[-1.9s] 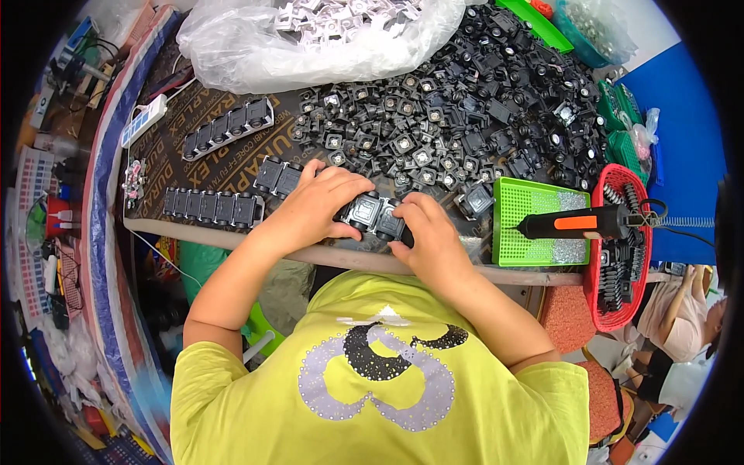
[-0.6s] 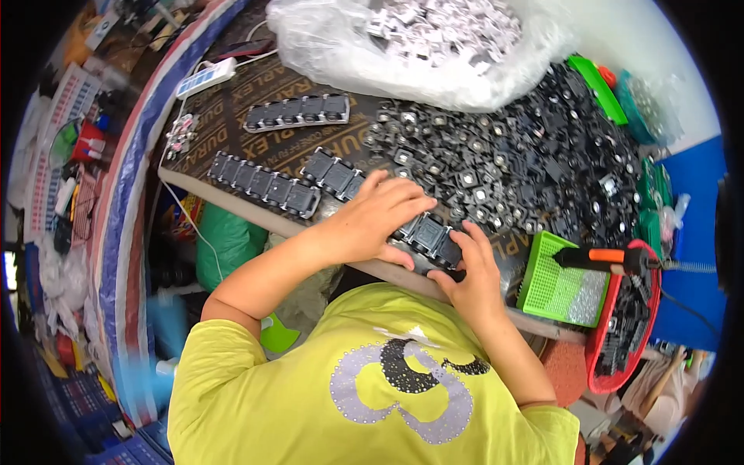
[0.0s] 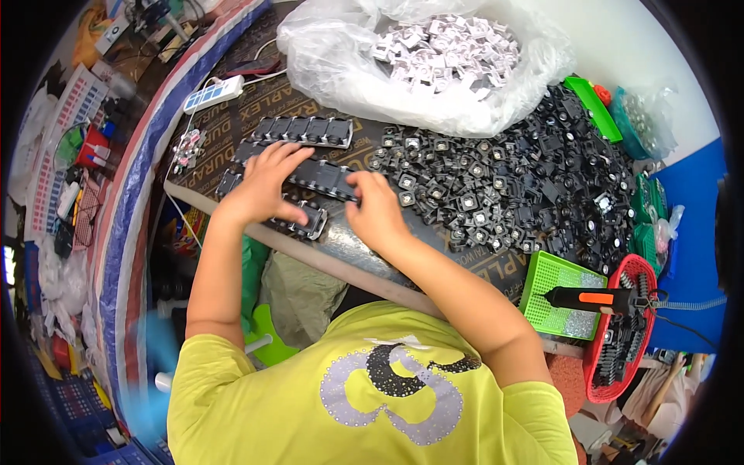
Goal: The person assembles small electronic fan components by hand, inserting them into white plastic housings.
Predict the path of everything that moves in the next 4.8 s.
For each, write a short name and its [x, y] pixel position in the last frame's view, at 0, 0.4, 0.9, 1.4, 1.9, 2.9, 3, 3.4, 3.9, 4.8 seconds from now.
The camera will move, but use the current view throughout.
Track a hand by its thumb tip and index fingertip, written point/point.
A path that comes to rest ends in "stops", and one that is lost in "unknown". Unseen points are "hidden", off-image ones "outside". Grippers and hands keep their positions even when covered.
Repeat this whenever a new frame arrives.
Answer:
row of black assembled housings: [296, 170] [272, 150] stops
handful of white plastic housings: hidden hidden hidden hidden [412, 69] [436, 54] [436, 73] [428, 142] [450, 145] [450, 145]
white plastic housing: hidden hidden hidden hidden hidden hidden hidden hidden [398, 160] [394, 202]
left hand: [301, 222]/[309, 151] [298, 186]/[296, 152] [404, 89]/[406, 64] [397, 61]/[394, 43] [420, 80]/[407, 62] [433, 48]/[421, 29] [429, 71]/[414, 51] [423, 161]/[414, 136] [397, 181]/[391, 173] [390, 228]/[394, 208]
right hand: [351, 202]/[351, 180] [347, 174]/[336, 163] [409, 201]/[407, 168] [369, 176]/[368, 152] [445, 161]/[451, 146] [458, 84]/[457, 53] [458, 94]/[455, 61] [452, 145]/[440, 98] [436, 253]/[436, 251] [434, 264]/[440, 260]

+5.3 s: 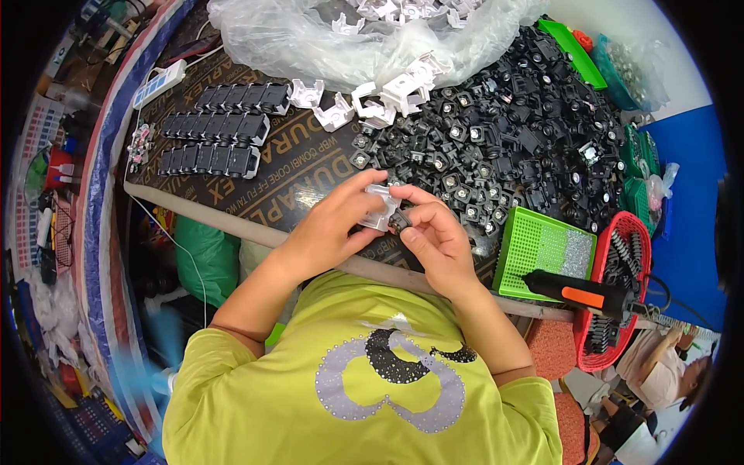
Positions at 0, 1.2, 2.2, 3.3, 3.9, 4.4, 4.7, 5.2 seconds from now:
white plastic housing: [379, 207] [394, 224] [387, 230] hidden [316, 157] stops
white plastic housing: [334, 113] [334, 113] [334, 113] [354, 139] [391, 190] [386, 206] [388, 211] [357, 207]
small black fan component: hidden hidden hidden hidden [426, 175] [400, 205] [388, 212] hidden
left hand: [371, 230]/[376, 219] [387, 183]/[408, 212] [394, 186]/[406, 223] [343, 129]/[344, 123] [379, 172]/[393, 167] [387, 181]/[408, 182] [386, 183]/[402, 185] [363, 227]/[361, 193]
right hand: [405, 233]/[406, 226] [419, 216]/[413, 223] [407, 224]/[405, 228] [419, 175]/[415, 170] [437, 177]/[430, 163] [415, 198]/[405, 207] [401, 204]/[394, 212] [432, 198]/[426, 193]

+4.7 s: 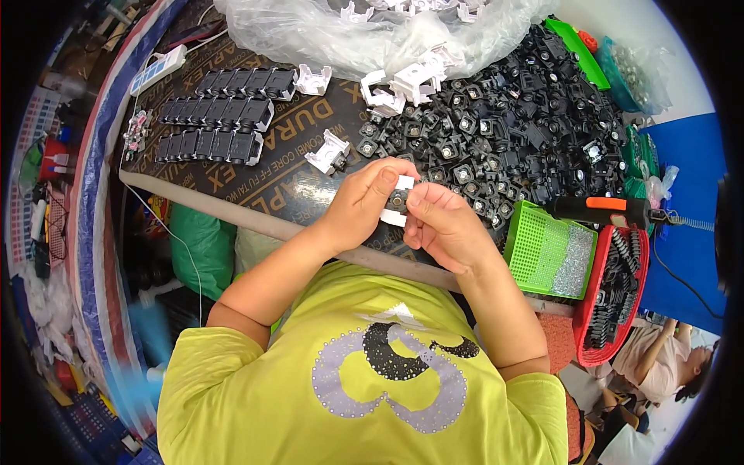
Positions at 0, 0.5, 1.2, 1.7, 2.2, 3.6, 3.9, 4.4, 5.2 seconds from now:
white plastic housing: [398, 200] [365, 195] [355, 160] stops
white plastic housing: [313, 79] [313, 79] [321, 92] [414, 176] [379, 181] [398, 209] [400, 215] [388, 210] hidden
small black fan component: hidden hidden [440, 175] [417, 212] [464, 197] [414, 212] [402, 216] [389, 216] hidden
left hand: [396, 172]/[410, 175] [369, 216]/[368, 181] [325, 90]/[317, 85] [375, 183]/[392, 153] [371, 167]/[385, 165] [391, 174]/[415, 188] [396, 181]/[414, 193] [394, 199]/[394, 186] [376, 106]/[371, 64]
right hand: [411, 194]/[404, 202] [440, 188]/[433, 183] [440, 183]/[439, 176] [415, 227]/[426, 215] [463, 209]/[462, 203] [432, 208]/[418, 212] [421, 212]/[413, 219] [392, 209]/[394, 214] [448, 161]/[452, 155]

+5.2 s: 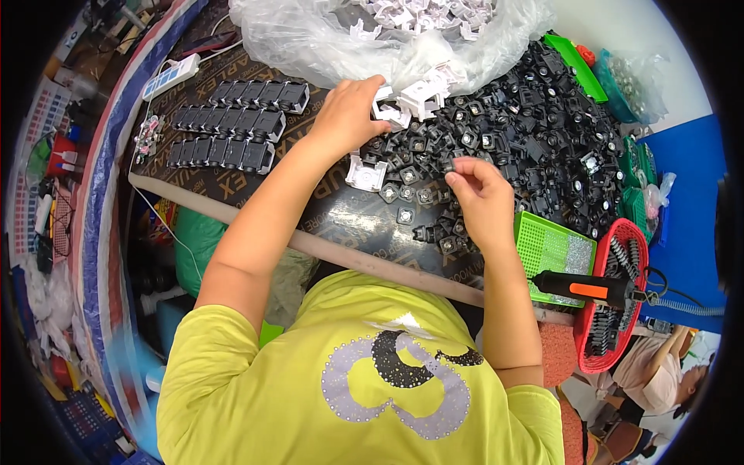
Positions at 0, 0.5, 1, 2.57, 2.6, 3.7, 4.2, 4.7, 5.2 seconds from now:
white plastic housing: [389, 108] [384, 153] [403, 199] [386, 210] [374, 191] hidden hidden hidden hidden
white plastic housing: hidden hidden hidden hidden hidden [426, 166] [419, 197] [421, 207] [425, 208]
small black fan component: [449, 169] [431, 179] [420, 206] [387, 209] [371, 194] hidden hidden hidden hidden
small black fan component: hidden hidden hidden hidden hidden [461, 174] [434, 206] [437, 207] [425, 211]
left hand: [384, 121]/[379, 80] [374, 185]/[383, 116] [412, 236]/[431, 176] [382, 223]/[388, 173] [374, 217]/[379, 167] [410, 202]/[419, 134] [415, 155]/[436, 194] [426, 165]/[442, 198] [427, 170]/[442, 203]
right hand: [452, 174]/[456, 168] [444, 183]/[435, 179] [436, 204]/[420, 207] [406, 210]/[412, 204] [408, 211]/[417, 202] [478, 175]/[463, 168] [447, 203]/[441, 204] [448, 200]/[437, 201] [433, 206]/[430, 207]

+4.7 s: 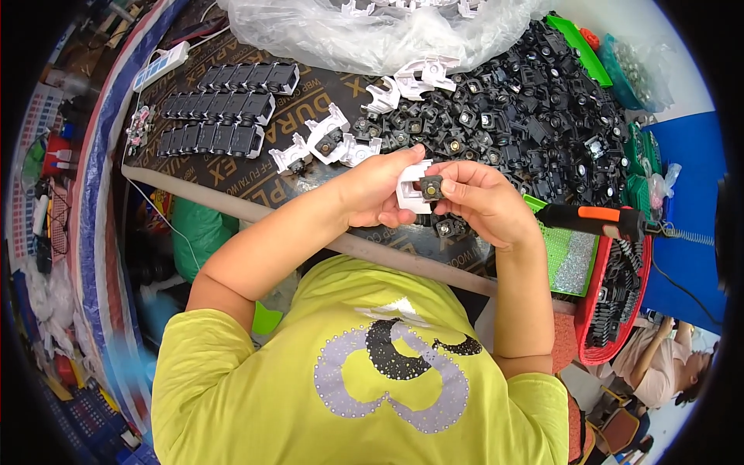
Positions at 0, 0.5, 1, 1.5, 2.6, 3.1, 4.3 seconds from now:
white plastic housing: [414, 188] [418, 190] [342, 185] hidden hidden [330, 141] [330, 141]
white plastic housing: [382, 96] [382, 96] [382, 96] [382, 96] [412, 164] [404, 152] [419, 188]
small black fan component: hidden hidden hidden hidden [442, 163] [444, 168] [418, 191]
left hand: [420, 144]/[438, 179] [422, 150]/[438, 184] [365, 199]/[342, 171] [359, 149]/[355, 122] [387, 174]/[405, 121] [387, 122]/[418, 124] [409, 155]/[434, 159]
right hand: [444, 181]/[432, 182] [428, 188]/[425, 189] [420, 183]/[427, 171] [394, 187]/[399, 178] [451, 168]/[443, 161] [457, 172]/[449, 167] [434, 187]/[441, 182]

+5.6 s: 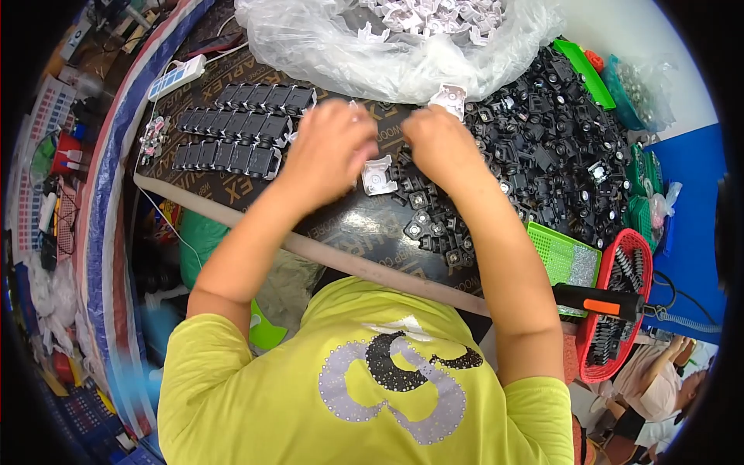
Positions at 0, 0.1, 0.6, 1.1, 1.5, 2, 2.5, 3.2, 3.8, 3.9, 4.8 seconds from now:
white plastic housing: hidden hidden [456, 103] [449, 117] [440, 119] [437, 190] [425, 198] [428, 207] [427, 222] [428, 225] [433, 242]
small black fan component: hidden hidden hidden [441, 165] [463, 179] [458, 194] [448, 211] [473, 210] [445, 230] [445, 231] [436, 242]
clear plastic bag of white housings: [398, 40] [394, 39] [398, 33] [415, 46] stops
left hand: [365, 153]/[369, 132] [352, 94]/[361, 69] [371, 81]/[369, 77] [431, 124]/[437, 112] [423, 122]/[426, 115] [419, 198]/[427, 183] [406, 200]/[421, 164] [418, 224]/[427, 184] [416, 248]/[423, 216] [416, 246]/[423, 206] [421, 261]/[433, 222]
right hand: [416, 139]/[413, 141] [384, 125]/[374, 123] [409, 134]/[411, 135] [439, 174]/[448, 165] [472, 188]/[471, 169] [457, 208]/[459, 202] [445, 226]/[447, 214] [491, 208]/[480, 210] [462, 221]/[443, 222] [462, 224]/[443, 224] [451, 233]/[439, 237]

